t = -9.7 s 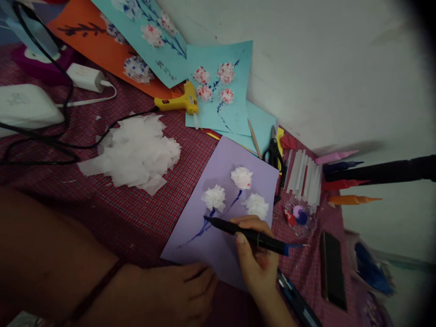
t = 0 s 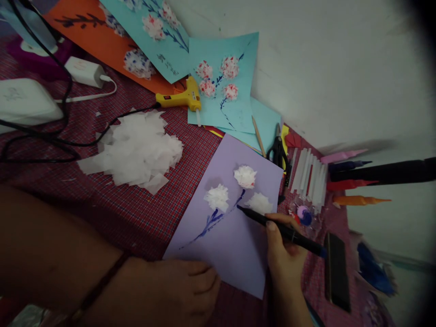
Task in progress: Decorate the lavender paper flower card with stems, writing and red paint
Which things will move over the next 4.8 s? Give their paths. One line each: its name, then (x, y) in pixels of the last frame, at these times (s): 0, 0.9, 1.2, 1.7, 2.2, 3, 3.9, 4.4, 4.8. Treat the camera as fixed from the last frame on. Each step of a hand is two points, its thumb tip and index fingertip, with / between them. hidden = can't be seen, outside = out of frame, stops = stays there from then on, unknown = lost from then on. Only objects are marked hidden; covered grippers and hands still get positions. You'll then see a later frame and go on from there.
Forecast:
black marker pen with blue end: (283, 231) (285, 228) (294, 234) (285, 232) (275, 231) stops
left hand: (196, 320)/(213, 302) (198, 318)/(211, 306) (196, 318)/(205, 317) (196, 318)/(205, 315) (198, 320)/(202, 314) (196, 322)/(205, 315) (199, 319)/(202, 314) (196, 324)/(199, 313) (197, 323)/(202, 320)
right hand: (268, 221)/(266, 219) (276, 224)/(276, 218) (291, 232)/(284, 225) (277, 229)/(275, 222) (266, 227)/(265, 222) stops

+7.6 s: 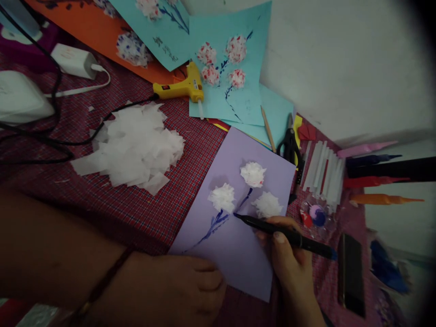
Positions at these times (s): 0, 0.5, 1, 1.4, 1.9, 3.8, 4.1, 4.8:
black marker pen with blue end: (286, 235) (287, 236) (287, 237) (288, 236) (347, 244) (409, 257) (425, 270) (362, 249)
left hand: outside/(206, 320) (203, 321)/(205, 313) (202, 322)/(214, 307) (198, 326)/(218, 311) (191, 293)/(210, 284) outside/(223, 324) (132, 257)/(154, 234) (169, 270)/(170, 230)
right hand: (275, 232)/(269, 224) (275, 234)/(270, 225) (279, 236)/(272, 226) (287, 236)/(279, 226) (339, 241)/(339, 232) (400, 247)/(386, 246) (429, 273)/(427, 282) (381, 261)/(373, 259)

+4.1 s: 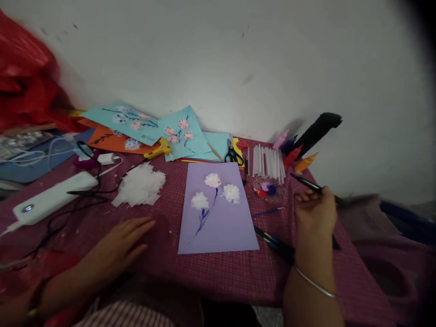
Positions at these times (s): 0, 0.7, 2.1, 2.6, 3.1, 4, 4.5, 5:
black marker pen with blue end: (316, 188) (269, 189) (225, 182) (224, 182) (228, 181) stops
lavender paper flower card: (216, 207) (216, 207) (202, 206) (202, 204) (202, 203) (199, 201) stops
left hand: (146, 245)/(156, 226) (164, 230)/(164, 218) (181, 186)/(178, 190) (181, 187)/(178, 191) (180, 187)/(177, 191) (178, 186)/(179, 193) (178, 186)/(180, 193) (177, 188)/(180, 179)
right hand: (321, 189)/(319, 194) (279, 190)/(278, 192) (221, 182)/(221, 181) (219, 181)/(219, 181) (225, 180)/(225, 181) (224, 188)/(224, 185) (222, 184)/(223, 183) (227, 183)/(230, 183)

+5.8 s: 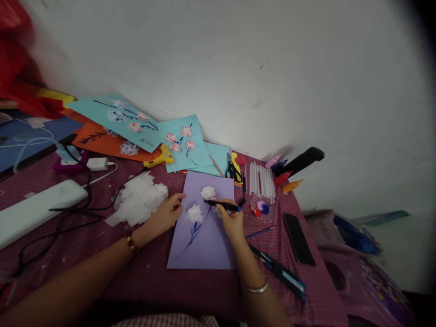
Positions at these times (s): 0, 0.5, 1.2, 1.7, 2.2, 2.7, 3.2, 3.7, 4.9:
black marker pen with blue end: (224, 205) (223, 207) (225, 207) (223, 206) (252, 207) (283, 211) (256, 205) (226, 204) (236, 207)
right hand: (218, 205)/(218, 203) (218, 206)/(217, 208) (222, 205)/(221, 208) (218, 204)/(219, 207) (250, 202)/(250, 205) (281, 209)/(282, 212) (258, 201)/(257, 205) (223, 201)/(225, 203) (233, 202)/(235, 207)

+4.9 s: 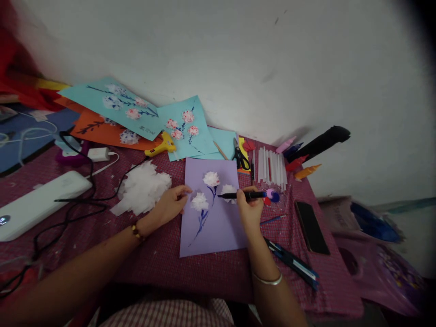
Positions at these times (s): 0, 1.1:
black marker pen with blue end: (243, 195) (237, 211)
right hand: (239, 191)/(241, 196) (233, 208)/(234, 210)

